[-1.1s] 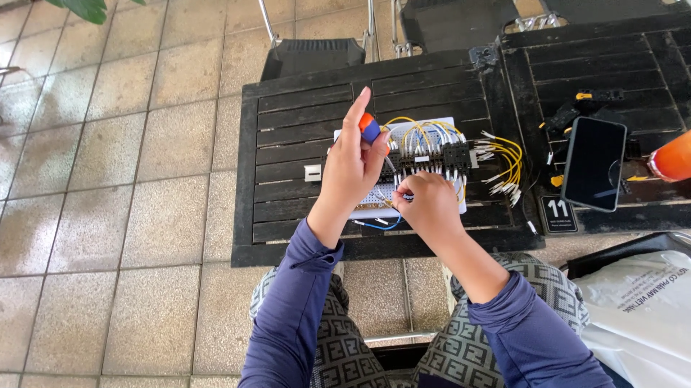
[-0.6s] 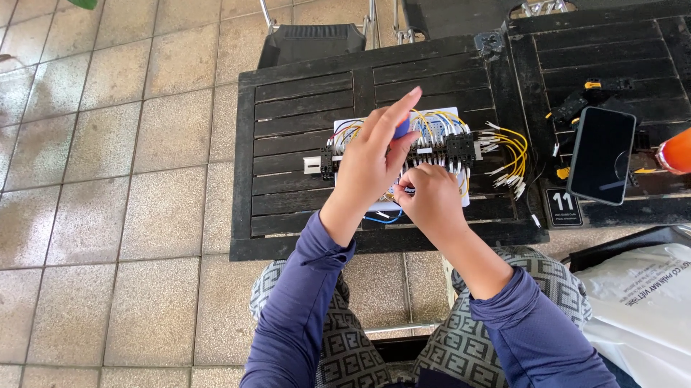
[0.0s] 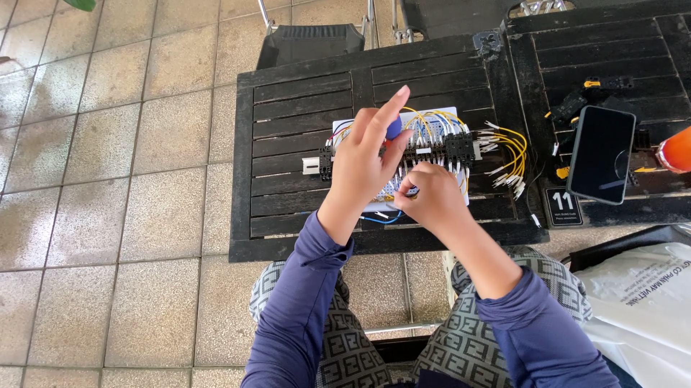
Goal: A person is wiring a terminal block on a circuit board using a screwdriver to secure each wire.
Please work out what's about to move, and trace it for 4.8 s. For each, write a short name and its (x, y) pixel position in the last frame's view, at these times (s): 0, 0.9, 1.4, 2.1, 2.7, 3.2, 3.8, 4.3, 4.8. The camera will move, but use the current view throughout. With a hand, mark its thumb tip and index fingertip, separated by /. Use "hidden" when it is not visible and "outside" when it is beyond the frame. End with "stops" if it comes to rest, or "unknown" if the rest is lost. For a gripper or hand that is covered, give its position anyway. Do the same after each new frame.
orange and blue screwdriver: (393, 130) (376, 132) (388, 143) (391, 140) (372, 132) (345, 124) (374, 133) (390, 133) (398, 144)
blue wire with white ends: (389, 222) (387, 223) (384, 223) (386, 225) (418, 205) (520, 153) (510, 139) stops
left hand: (406, 132)/(403, 93) (389, 131)/(366, 88) (397, 146)/(403, 110) (396, 141)/(408, 104) (374, 125)/(354, 92) (349, 117)/(330, 93) (379, 124)/(361, 80) (395, 137)/(392, 83) (422, 142)/(410, 117)
right hand: (401, 191)/(404, 195) (404, 186)/(407, 185) (399, 188)/(404, 188) (406, 185)/(411, 197) (407, 194)/(404, 191) (523, 111)/(520, 111) (428, 147)/(426, 153) (409, 178)/(410, 182) (403, 184)/(412, 186)

